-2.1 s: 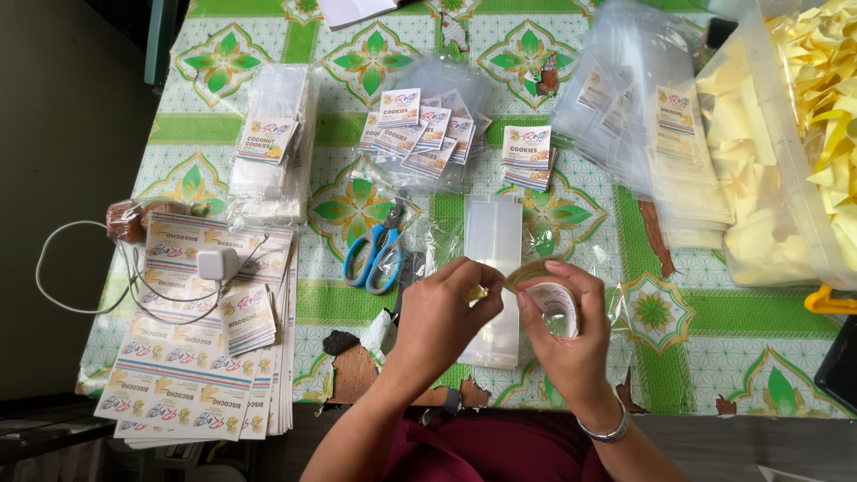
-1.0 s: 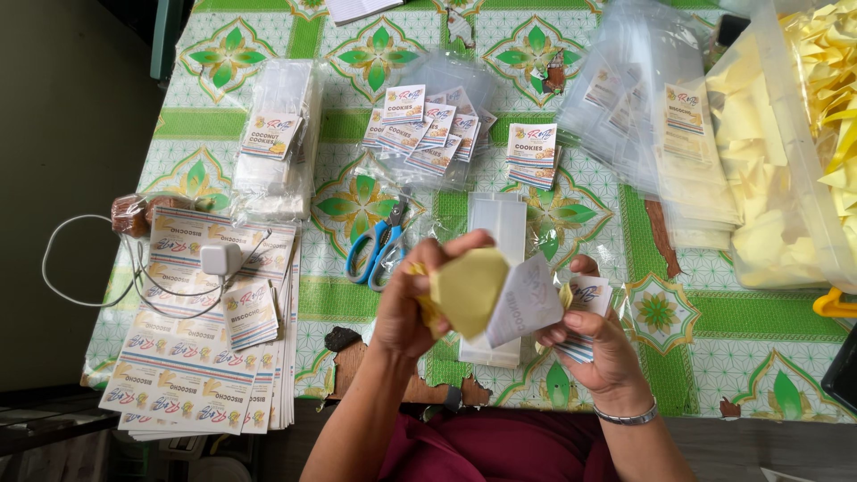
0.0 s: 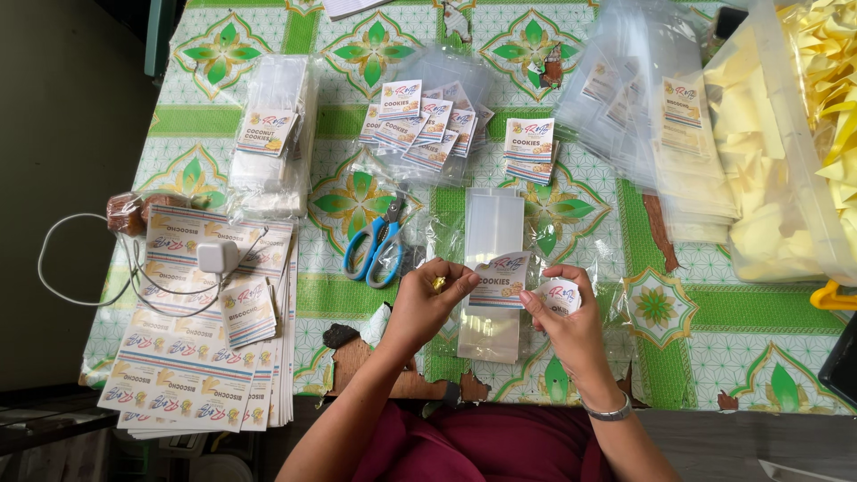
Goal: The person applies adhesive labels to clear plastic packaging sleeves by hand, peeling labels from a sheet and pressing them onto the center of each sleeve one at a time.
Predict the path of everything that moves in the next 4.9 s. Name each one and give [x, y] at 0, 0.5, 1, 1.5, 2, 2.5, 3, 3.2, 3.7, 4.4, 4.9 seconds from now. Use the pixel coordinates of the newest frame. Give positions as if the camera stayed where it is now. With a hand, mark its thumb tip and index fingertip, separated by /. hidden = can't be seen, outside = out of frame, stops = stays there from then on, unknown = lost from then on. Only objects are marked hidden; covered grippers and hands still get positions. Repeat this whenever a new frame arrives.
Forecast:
stack of cookie labels: [561, 297] [541, 306] [532, 314] [550, 302] [538, 296] [555, 308] [554, 299] [553, 297] [551, 301] [569, 281] [562, 289]
crumpled yellow backing paper: [441, 283] [445, 287] [444, 284] [442, 280] [429, 279] [449, 285] [475, 293] [473, 295] [475, 297] [478, 280] [503, 274]
cookie label: [498, 281] [493, 290] [497, 287] [485, 285] [474, 278] [417, 129] stops
clear plastic sleeve: [491, 274] [491, 274] [491, 274] [491, 275] [477, 271] [421, 120] stops
left hand: [476, 278]/[470, 281] [474, 288]/[464, 285] [477, 250]/[456, 237] [475, 295]/[452, 289] [456, 274]/[449, 273] [393, 119]/[368, 110] [513, 292]/[511, 285] [512, 292]/[508, 287] [512, 302]/[504, 295] [501, 281]/[496, 274] [517, 285]/[508, 276]
right hand: [525, 295]/[544, 275] [513, 308]/[535, 285] [514, 314]/[507, 291] [526, 299]/[531, 276] [529, 309]/[527, 275] [533, 304]/[523, 288] [530, 296]/[529, 273] [529, 296]/[526, 276] [523, 298]/[521, 284] [540, 282]/[552, 255] [526, 286]/[550, 251]

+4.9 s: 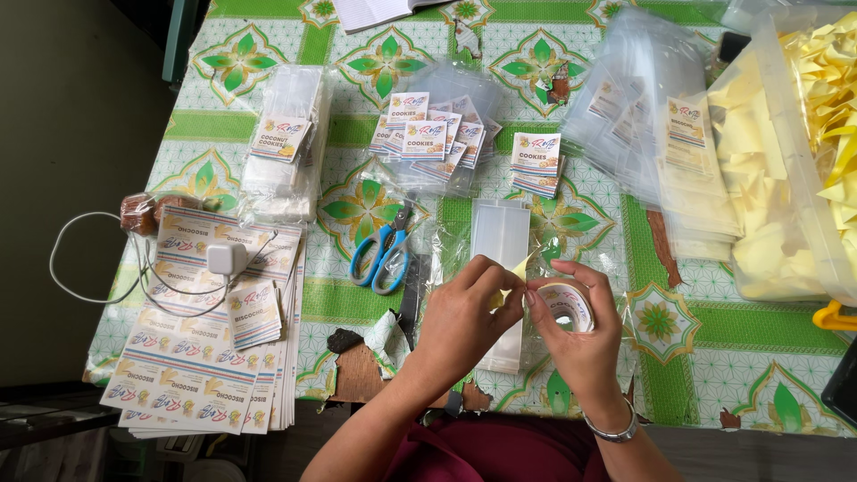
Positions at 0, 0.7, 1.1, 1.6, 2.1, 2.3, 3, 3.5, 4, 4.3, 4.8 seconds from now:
stack of cookie labels: [565, 304] [601, 306] [573, 303] [540, 309] [535, 308] [541, 308] [544, 316] [553, 307] [549, 307] [557, 308] [568, 304]
crumpled yellow backing paper: [506, 287] [459, 307] [456, 292] hidden hidden hidden [455, 281] [449, 280] [454, 291] [458, 299] [465, 315]
cookie label: [542, 283] [548, 288] [514, 295] [497, 294] stops
left hand: [520, 298]/[512, 289] [500, 322]/[484, 293] [490, 292]/[483, 288] [478, 295]/[466, 294] [478, 298]/[466, 294] [479, 291]/[451, 252] [490, 302]/[460, 285] [480, 287]/[462, 288] [485, 377]/[483, 354] [477, 356]/[483, 351] [489, 316]/[483, 308]
right hand: [529, 299]/[555, 266] [572, 292]/[585, 271] [535, 301]/[557, 268] [514, 307]/[536, 283] [508, 310]/[518, 286] [510, 312]/[525, 270] [511, 320]/[520, 285] [513, 322]/[527, 273] [517, 319]/[518, 282] [526, 311]/[533, 292] [552, 302]/[554, 277]

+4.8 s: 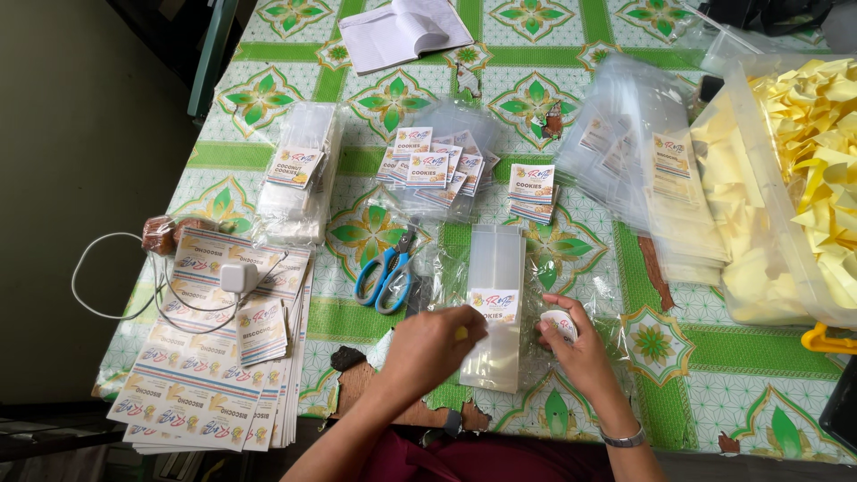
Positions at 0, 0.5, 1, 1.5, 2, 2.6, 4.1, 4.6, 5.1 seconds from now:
stack of cookie labels: [558, 325] [561, 327] [545, 334] [541, 334] [546, 328] [556, 320] [571, 334] [544, 333] [532, 336]
crumpled yellow backing paper: [461, 332] [469, 329] [477, 325] [467, 329] [481, 331] [488, 321] hidden [446, 316] hidden
cookie label: [493, 311] [439, 167] [419, 162] stops
cookie label: hidden hidden hidden hidden hidden hidden [518, 324] [495, 316] [494, 320]
clear plastic sleeve: [493, 305] [443, 160] [423, 156] stops
left hand: [484, 333]/[477, 326] [425, 211]/[417, 188] [509, 324]/[506, 317] [508, 330]/[500, 324] [503, 332]/[503, 327] [507, 321]/[503, 315] [499, 327]/[491, 321] [481, 315]/[476, 320] [476, 328]/[468, 324]
right hand: [543, 323]/[545, 300] [545, 327]/[539, 308] [518, 333]/[519, 311] [514, 336]/[517, 317] [513, 331]/[519, 315] [523, 321]/[535, 298] [540, 324]/[546, 297] [514, 332]/[527, 306] [509, 342]/[512, 318]

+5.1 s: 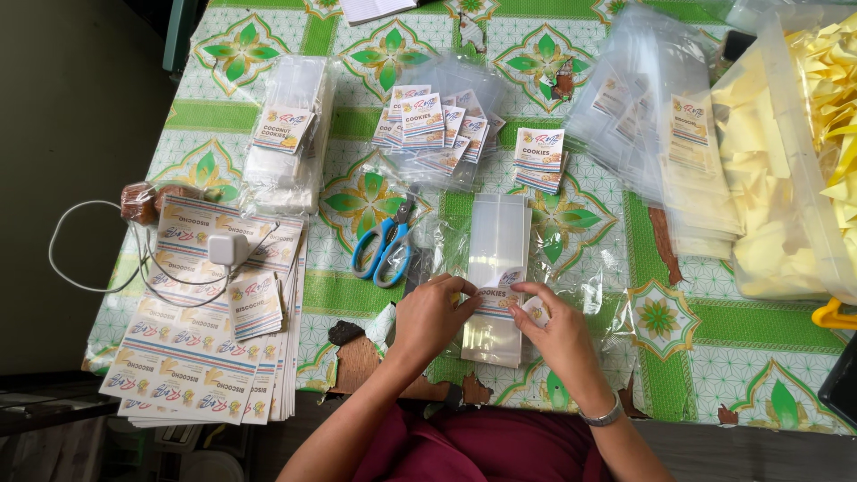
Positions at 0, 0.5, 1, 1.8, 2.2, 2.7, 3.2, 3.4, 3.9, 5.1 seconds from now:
stack of cookie labels: [536, 311] [537, 314] [548, 304] [569, 306] [559, 301] [565, 302] [572, 301] [571, 301] [566, 302] [623, 303]
cookie label: [498, 295] [495, 293] [496, 292] [448, 129] stops
clear plastic sleeve: [497, 278] [497, 278] [498, 282] [450, 121] stops
left hand: [479, 302]/[470, 297] [479, 253]/[465, 248] [481, 345]/[474, 344] [459, 235]/[454, 217] [513, 298]/[514, 291] [528, 298]/[510, 296] [522, 298]/[516, 289] [522, 300]/[518, 291] [519, 299]/[519, 292] [500, 287]/[492, 281]
right hand: [512, 316]/[515, 291] [506, 315]/[508, 286] [521, 302]/[540, 262] [546, 298]/[542, 277] [528, 298]/[530, 277] [539, 295]/[542, 278] [536, 294]/[547, 274] [534, 296]/[545, 276] [530, 298]/[541, 277] [575, 288]/[621, 271]

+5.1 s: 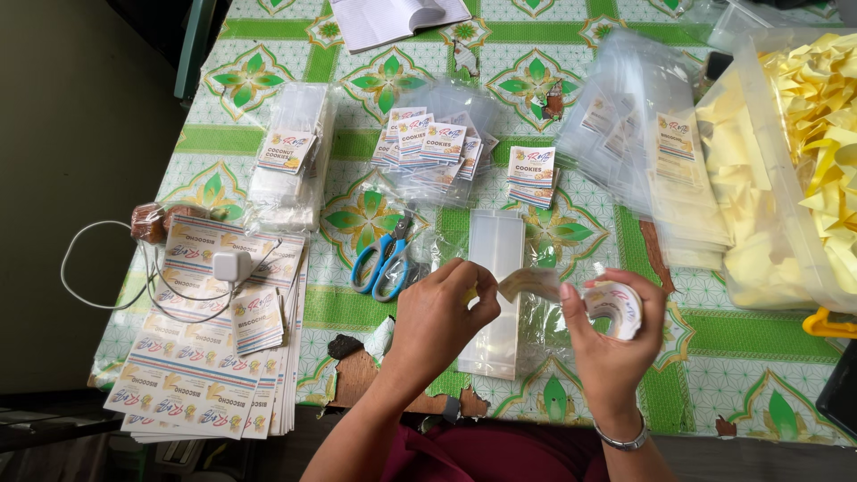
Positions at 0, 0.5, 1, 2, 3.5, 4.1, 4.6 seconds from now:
stack of cookie labels: [612, 308] [555, 312] [588, 316] [548, 308] [564, 308] [574, 314] [570, 302]
crumpled yellow backing paper: hidden [500, 275] [397, 280] hidden hidden hidden [481, 300]
cookie label: [532, 283] [531, 290] [516, 294] [496, 300] [489, 291] [439, 159] [439, 159]
clear plastic sleeve: [493, 292] [493, 292] [493, 292] [493, 292] [492, 290] [443, 150] [443, 150]
left hand: [492, 294]/[484, 289] [512, 308]/[497, 302] [354, 237]/[376, 233] [476, 306]/[468, 304] [478, 309]/[474, 305] [422, 214]/[421, 195] [530, 297]/[519, 288]
right hand: [566, 294]/[609, 277] [517, 311]/[541, 283] [566, 311]/[565, 284] [514, 311]/[535, 289] [546, 302]/[550, 273] [555, 308]/[550, 287] [539, 303]/[553, 281]

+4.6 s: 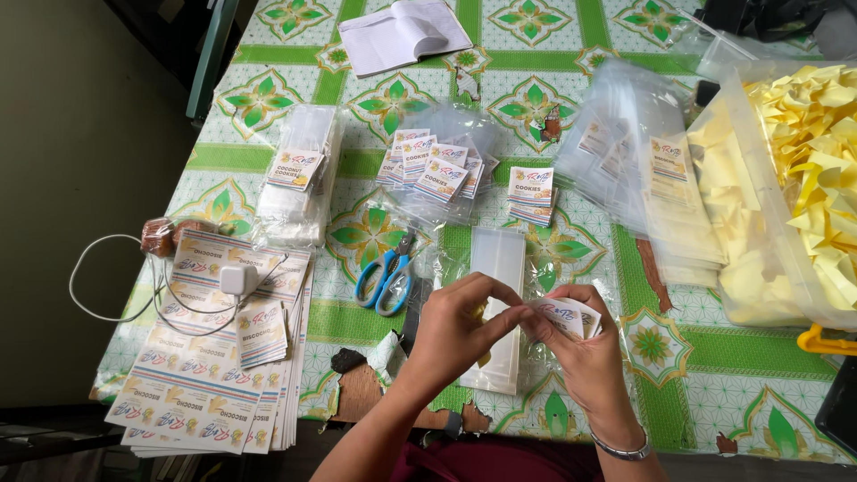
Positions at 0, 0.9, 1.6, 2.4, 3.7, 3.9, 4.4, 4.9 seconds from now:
stack of cookie labels: [565, 319] [581, 323] [581, 323] [611, 325] [560, 317] [547, 318] [530, 320] [527, 321]
crumpled yellow backing paper: [479, 316] [480, 325] [486, 323] hidden hidden [442, 306] [444, 302] hidden
cookie label: hidden hidden hidden [544, 288] [502, 313] [495, 311] [488, 309] [486, 310]
left hand: [527, 313]/[516, 305] [521, 326]/[521, 322] [526, 328]/[523, 323] [509, 298]/[500, 293] [481, 312]/[474, 305] [476, 302]/[471, 298] [469, 305]/[461, 303] [470, 301]/[450, 256]
right hand: [536, 320]/[548, 298] [540, 323]/[562, 302] [541, 323]/[563, 303] [565, 309]/[603, 284] [526, 318]/[547, 299] [515, 319]/[530, 304] [504, 322]/[525, 307] [498, 332]/[511, 303]

